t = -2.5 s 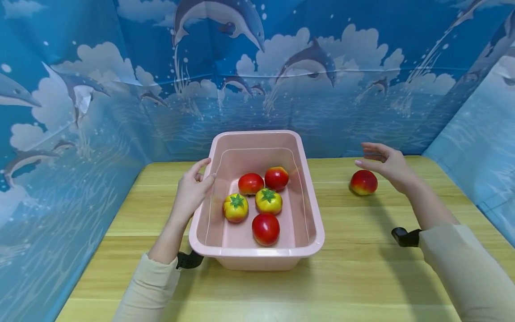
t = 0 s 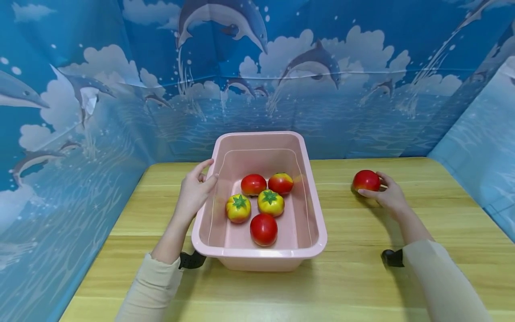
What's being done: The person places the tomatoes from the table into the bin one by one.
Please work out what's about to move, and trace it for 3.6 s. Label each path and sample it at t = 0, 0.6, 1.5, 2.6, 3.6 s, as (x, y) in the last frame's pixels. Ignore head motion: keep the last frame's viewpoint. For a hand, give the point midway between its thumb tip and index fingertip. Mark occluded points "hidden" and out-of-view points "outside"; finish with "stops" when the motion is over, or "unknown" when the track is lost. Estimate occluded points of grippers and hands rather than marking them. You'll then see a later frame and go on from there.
red and yellow tomato: (366, 182) (357, 169) (332, 152) (260, 189) (238, 238)
right hand: (375, 179) (368, 167) (343, 152) (270, 188) (252, 221)

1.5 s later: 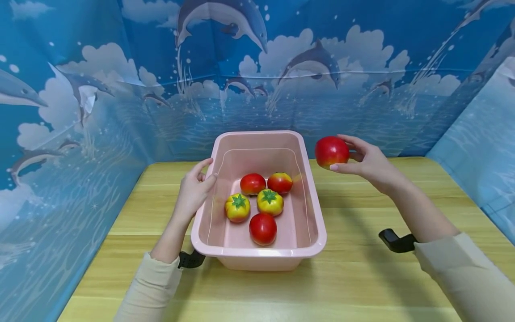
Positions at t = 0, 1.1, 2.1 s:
red and yellow tomato: (332, 152) (260, 188) (238, 238)
right hand: (342, 151) (270, 188) (252, 220)

